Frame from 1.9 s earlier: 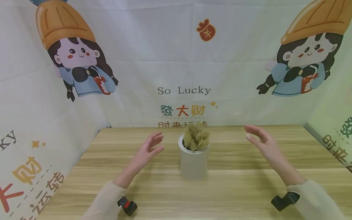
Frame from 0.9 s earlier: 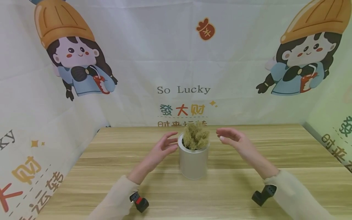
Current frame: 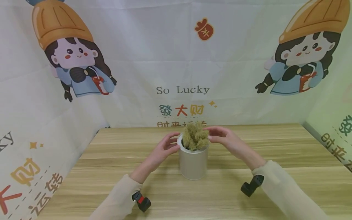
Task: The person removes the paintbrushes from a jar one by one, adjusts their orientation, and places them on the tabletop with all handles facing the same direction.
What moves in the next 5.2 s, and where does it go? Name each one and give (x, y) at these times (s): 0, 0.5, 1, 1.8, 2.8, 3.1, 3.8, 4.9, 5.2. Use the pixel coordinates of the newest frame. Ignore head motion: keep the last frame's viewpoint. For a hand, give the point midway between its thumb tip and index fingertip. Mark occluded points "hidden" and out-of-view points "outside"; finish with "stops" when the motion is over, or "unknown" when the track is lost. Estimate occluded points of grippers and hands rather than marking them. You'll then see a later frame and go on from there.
narrow yellow-handled paintbrush: hidden hidden hidden hidden hidden hidden (203, 137) (211, 126) (219, 124)
right hand: (199, 132) (200, 133) (199, 131) (201, 126) (200, 139) (199, 139) (203, 133) (217, 110) (223, 106)

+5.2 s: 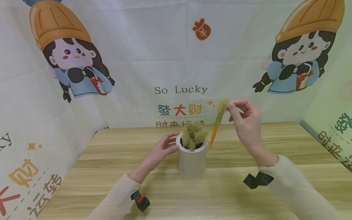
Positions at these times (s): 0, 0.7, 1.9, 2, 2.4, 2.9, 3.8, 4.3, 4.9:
narrow yellow-handled paintbrush: (217, 123) (229, 135) (222, 159) (221, 160) (218, 162) (217, 163) stops
right hand: (221, 105) (224, 116) (215, 135) (214, 135) (212, 138) (211, 140) (210, 144) (209, 134) (208, 130)

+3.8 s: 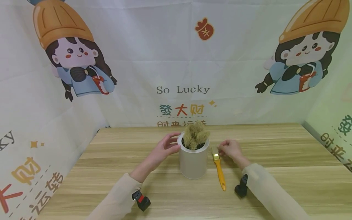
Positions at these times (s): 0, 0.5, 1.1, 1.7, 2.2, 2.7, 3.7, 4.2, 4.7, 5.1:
wide yellow-handled paintbrush: hidden hidden hidden hidden hidden (202, 138) (201, 138) (202, 138) (205, 135) (210, 132)
right hand: (212, 144) (211, 135) (210, 130) (202, 132) (200, 132) (201, 133) (202, 131) (204, 129) (209, 123) (218, 116)

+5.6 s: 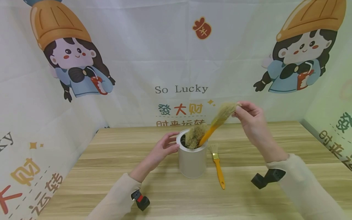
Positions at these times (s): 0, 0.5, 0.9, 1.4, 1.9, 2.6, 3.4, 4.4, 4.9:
wide yellow-handled paintbrush: (215, 125) (224, 123) (233, 125) (238, 134) (236, 146) (236, 158) (233, 161) (231, 164) (231, 163)
right hand: (227, 107) (237, 106) (244, 106) (240, 115) (233, 123) (228, 131) (223, 136) (224, 141) (223, 142)

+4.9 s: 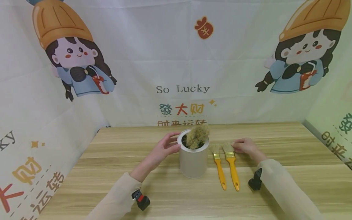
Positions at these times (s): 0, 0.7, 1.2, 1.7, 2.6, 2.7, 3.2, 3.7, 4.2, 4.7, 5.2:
right hand: (224, 142) (223, 135) (213, 128) (206, 125) (199, 126) (198, 128) (200, 130) (200, 131) (201, 130) (202, 128) (204, 125)

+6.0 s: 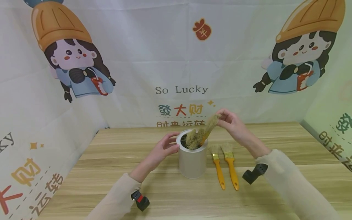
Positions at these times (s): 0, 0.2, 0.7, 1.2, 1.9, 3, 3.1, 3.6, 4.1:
wide yellow-handled paintbrush: (209, 129) (210, 128) (212, 125) (215, 121) (222, 118) (238, 120) (239, 122) (246, 133) (249, 142)
right hand: (208, 119) (209, 118) (211, 114) (216, 109) (226, 102) (240, 105) (241, 106) (241, 113) (241, 121)

